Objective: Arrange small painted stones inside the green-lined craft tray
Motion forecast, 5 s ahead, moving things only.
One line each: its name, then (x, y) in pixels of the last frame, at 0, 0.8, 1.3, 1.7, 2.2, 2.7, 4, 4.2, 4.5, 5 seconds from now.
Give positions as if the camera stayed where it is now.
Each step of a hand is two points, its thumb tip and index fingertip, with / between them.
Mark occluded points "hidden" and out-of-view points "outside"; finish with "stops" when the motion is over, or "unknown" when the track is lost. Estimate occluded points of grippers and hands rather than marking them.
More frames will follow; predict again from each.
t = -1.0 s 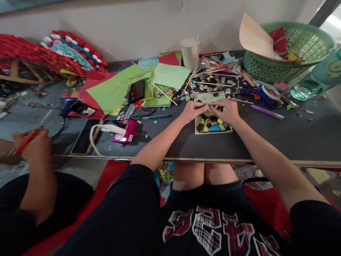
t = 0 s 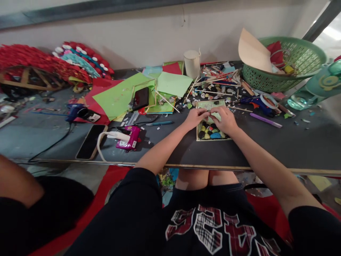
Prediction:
right hand: (211, 115)/(210, 114) (211, 116)/(207, 109) (212, 115)/(211, 107) (211, 116)/(210, 107) (212, 117)/(210, 109) (213, 116)/(213, 109) (212, 118)/(211, 107) (212, 118)/(211, 110) (212, 117)/(213, 108) (213, 114)/(211, 113)

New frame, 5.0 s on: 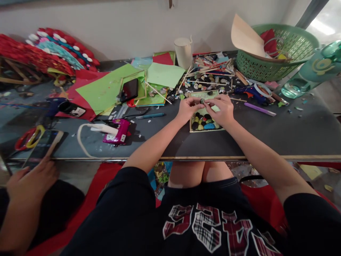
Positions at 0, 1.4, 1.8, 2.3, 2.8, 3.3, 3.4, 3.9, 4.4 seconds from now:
left hand: (206, 106)/(201, 104) (207, 109)/(199, 104) (207, 109)/(200, 107) (207, 108)/(200, 104) (203, 108)/(201, 108) (207, 107)/(203, 104) (207, 107)/(203, 102) (203, 102)/(205, 94) (205, 105)/(202, 96)
right hand: (206, 103)/(204, 103) (206, 106)/(204, 107) (206, 109)/(205, 109) (206, 107)/(205, 106) (206, 109)/(205, 107) (210, 107)/(209, 105) (212, 104)/(211, 103) (216, 97)/(216, 98) (211, 97)/(211, 100)

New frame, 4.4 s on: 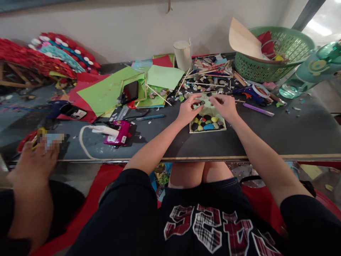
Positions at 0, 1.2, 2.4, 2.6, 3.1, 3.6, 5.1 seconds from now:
small dark stone: (202, 102) (207, 105) (211, 112) stops
left hand: (205, 106)/(202, 97) (206, 108)/(208, 104) (210, 113)/(211, 117) (208, 110)/(211, 113) (212, 115)/(210, 121) (206, 103)/(209, 109) (188, 92)/(188, 94)
right hand: (210, 98)/(210, 101) (211, 96)/(216, 103) (210, 99)/(210, 106) (210, 96)/(210, 106) (210, 94)/(211, 106) (211, 94)/(211, 105) (257, 91)/(268, 83)

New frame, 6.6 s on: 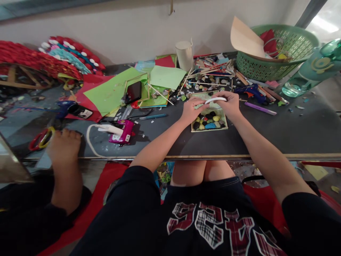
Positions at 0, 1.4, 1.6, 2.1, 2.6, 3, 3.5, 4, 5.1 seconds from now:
white tape roll: (215, 100) (214, 103) (214, 103) (221, 94) (228, 85) (259, 75) (266, 88) stops
left hand: (210, 105)/(208, 105) (209, 105)/(208, 104) (209, 105)/(208, 104) (209, 107)/(208, 107) (204, 108)/(205, 107) (203, 101)/(202, 100) (206, 103)/(205, 102) (206, 105)/(208, 102) (192, 100)/(193, 94)
right hand: (212, 100)/(212, 99) (211, 104)/(213, 111) (210, 104)/(210, 109) (211, 107)/(215, 112) (232, 86)/(229, 93) (256, 80)/(251, 87) (215, 97)/(215, 94) (208, 100)/(210, 101) (224, 96)/(225, 84)

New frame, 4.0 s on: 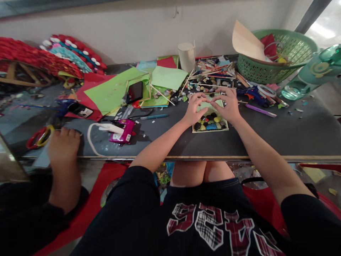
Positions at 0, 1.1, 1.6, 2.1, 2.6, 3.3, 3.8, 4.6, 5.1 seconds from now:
small black stone: hidden (196, 102) (196, 102) (198, 103) (204, 113) hidden hidden hidden (204, 104)
left hand: (207, 106)/(209, 103) (193, 101)/(194, 95) (190, 100)/(192, 92) (199, 107)/(199, 105) (203, 112)/(204, 111) (203, 110)/(205, 113) (205, 114)/(204, 114) (202, 113)/(206, 113) (204, 106)/(202, 102)
right hand: (209, 102)/(211, 102) (225, 97)/(226, 86) (223, 96)/(228, 82) (221, 97)/(226, 83) (221, 97)/(224, 85) (221, 98)/(226, 84) (220, 97)/(223, 86) (220, 99)/(223, 85) (207, 106)/(210, 93)

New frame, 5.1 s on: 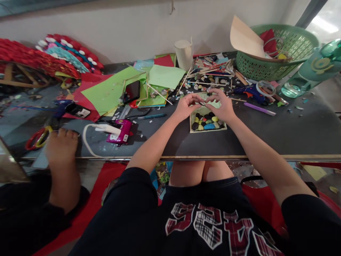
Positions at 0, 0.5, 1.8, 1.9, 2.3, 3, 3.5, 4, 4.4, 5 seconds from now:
left hand: (202, 105)/(200, 101) (205, 101)/(207, 95) (204, 103)/(206, 99) (203, 103)/(206, 98) (203, 104)/(206, 99) (204, 102)/(206, 98) (203, 102)/(207, 99) (204, 100)/(208, 102) (205, 102)/(208, 102) (204, 100)/(208, 99)

